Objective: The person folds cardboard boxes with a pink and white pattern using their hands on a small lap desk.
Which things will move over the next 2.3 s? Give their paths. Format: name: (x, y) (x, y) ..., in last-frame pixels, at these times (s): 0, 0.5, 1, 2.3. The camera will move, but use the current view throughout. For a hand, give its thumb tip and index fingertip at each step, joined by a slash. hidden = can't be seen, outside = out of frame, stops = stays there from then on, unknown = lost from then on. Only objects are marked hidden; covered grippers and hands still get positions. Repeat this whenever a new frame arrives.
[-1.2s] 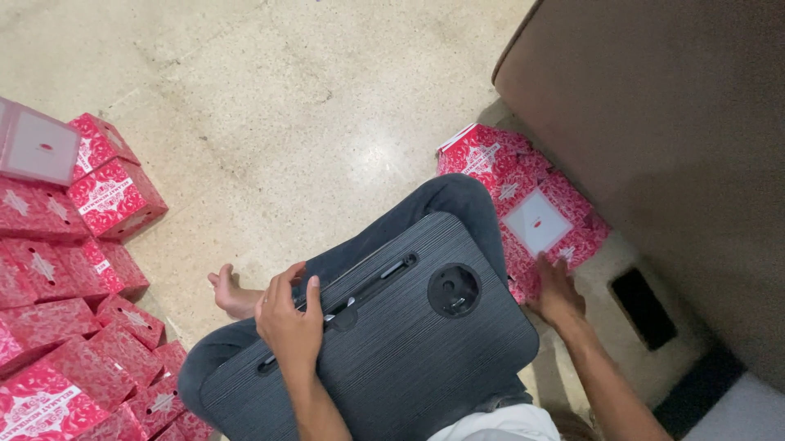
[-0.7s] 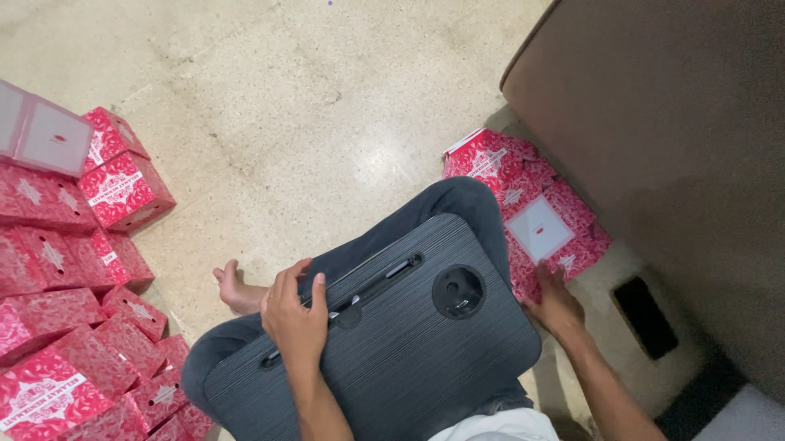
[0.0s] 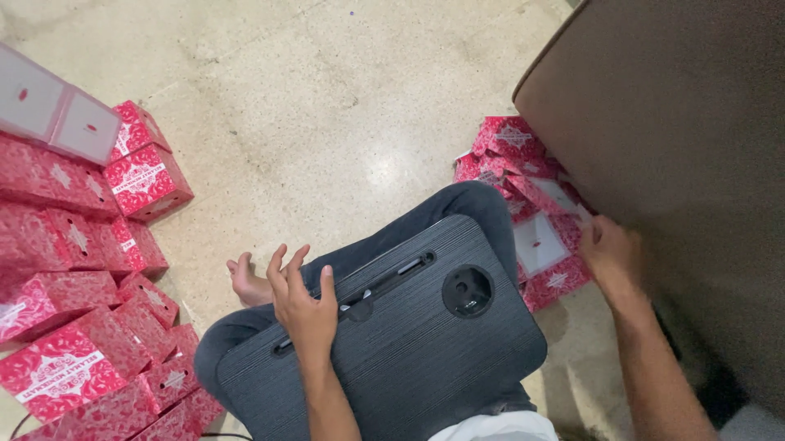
flat pink and white patterned cardboard box blank: (536, 184) (539, 142) (456, 299) (322, 375)
left hand: (325, 267)/(309, 247) (330, 270)/(325, 257) (271, 321)/(262, 263) (393, 357)/(371, 317)
right hand: (588, 226)/(585, 245) (568, 91)/(551, 87) (588, 126)/(569, 127) (421, 398)/(403, 384)

